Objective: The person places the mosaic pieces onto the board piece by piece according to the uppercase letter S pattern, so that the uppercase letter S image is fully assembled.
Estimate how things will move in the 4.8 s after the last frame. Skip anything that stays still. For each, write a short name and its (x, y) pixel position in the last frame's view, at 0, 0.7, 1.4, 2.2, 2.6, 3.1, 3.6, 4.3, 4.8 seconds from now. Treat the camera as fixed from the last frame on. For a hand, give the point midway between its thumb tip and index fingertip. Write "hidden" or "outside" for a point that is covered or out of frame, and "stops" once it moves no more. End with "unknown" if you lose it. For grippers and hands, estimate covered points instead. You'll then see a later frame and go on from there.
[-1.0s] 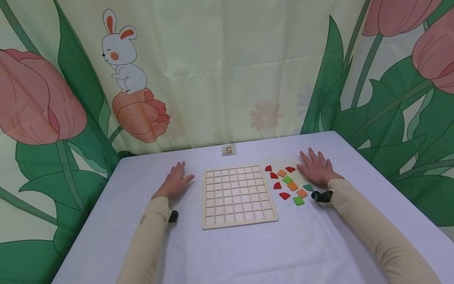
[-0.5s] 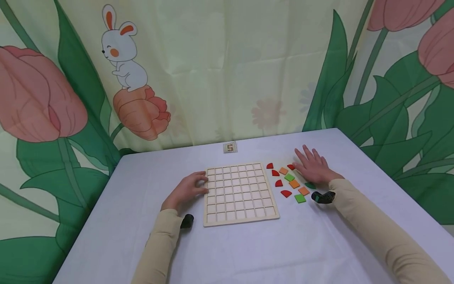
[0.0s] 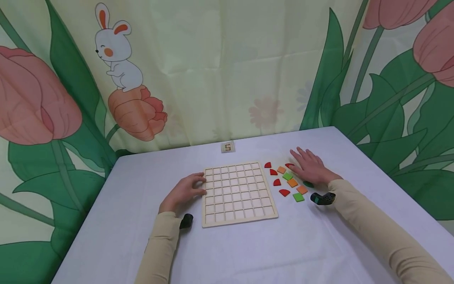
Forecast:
red quarter-circle tile: (289, 165) (290, 165) (283, 160) (245, 167) (241, 169) (240, 171) stops
right hand: (293, 160) (292, 167) (284, 163) (245, 170) (241, 173) stops

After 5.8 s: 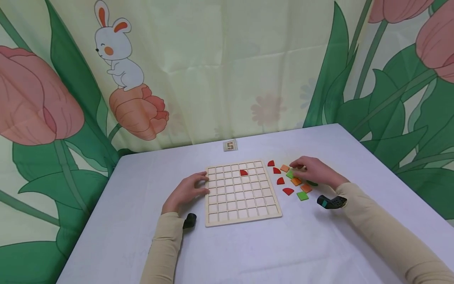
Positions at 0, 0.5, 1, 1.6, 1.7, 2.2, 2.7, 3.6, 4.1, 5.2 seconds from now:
orange square tile: (296, 181) (296, 181) (298, 177) (296, 173) (292, 170) (267, 167) (248, 171) (236, 173) stops
right hand: (294, 171) (297, 183) (300, 179) (297, 174) (293, 172) (269, 169) (249, 172) (237, 173) (237, 174) (257, 168)

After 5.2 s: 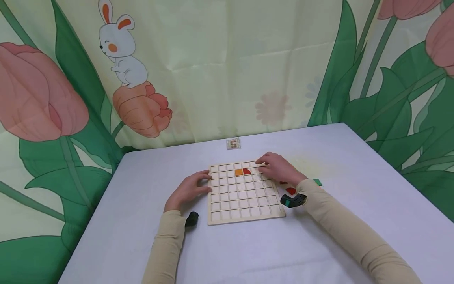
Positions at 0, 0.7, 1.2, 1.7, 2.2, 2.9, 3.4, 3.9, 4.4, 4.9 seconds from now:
red quarter-circle tile: (274, 162) (274, 162) (274, 163) (272, 163) (272, 162) (272, 159) (260, 156) (245, 163) (240, 170) (234, 172)
right hand: (260, 167) (288, 164) (279, 162) (275, 162) (276, 162) (275, 160) (262, 157) (247, 164) (242, 170) (235, 173)

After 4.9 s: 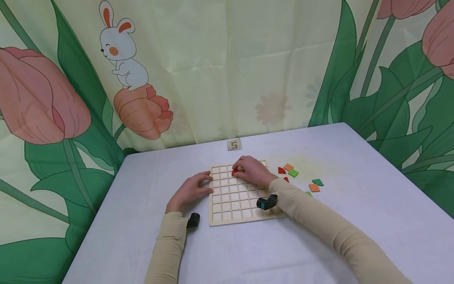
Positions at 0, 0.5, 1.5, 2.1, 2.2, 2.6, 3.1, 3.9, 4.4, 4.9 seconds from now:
right hand: (236, 173) (235, 174) (233, 175) (234, 175) (234, 174) (253, 164) (297, 167) (292, 172) (294, 172) (297, 171)

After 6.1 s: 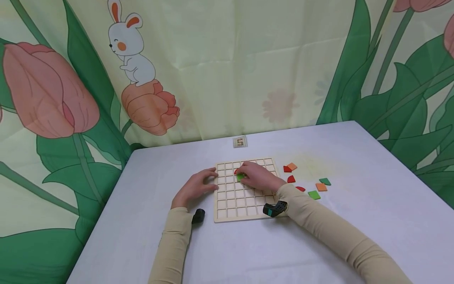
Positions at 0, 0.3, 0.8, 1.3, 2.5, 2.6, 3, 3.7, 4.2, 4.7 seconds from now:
dark green quarter-circle tile: (325, 182) (325, 182) (325, 182) (325, 182) (325, 182) (325, 182) (325, 182) (319, 178) (316, 174) (310, 176)
right hand: (240, 179) (240, 178) (240, 179) (240, 179) (310, 175) (316, 178) (328, 181) (323, 179) (321, 175) (315, 177)

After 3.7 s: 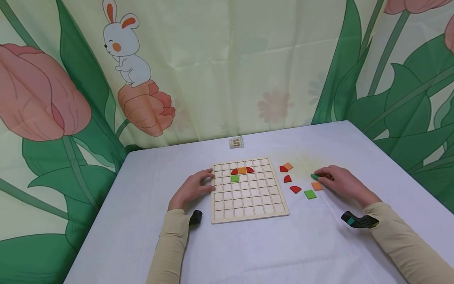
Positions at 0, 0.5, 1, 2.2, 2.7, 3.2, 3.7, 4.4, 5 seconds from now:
dark green quarter-circle tile: (315, 177) (312, 174) (306, 175) (262, 178) (239, 185) stops
right hand: (320, 178) (317, 175) (311, 176) (265, 179) (242, 187) (237, 188) (237, 188) (238, 187) (262, 176)

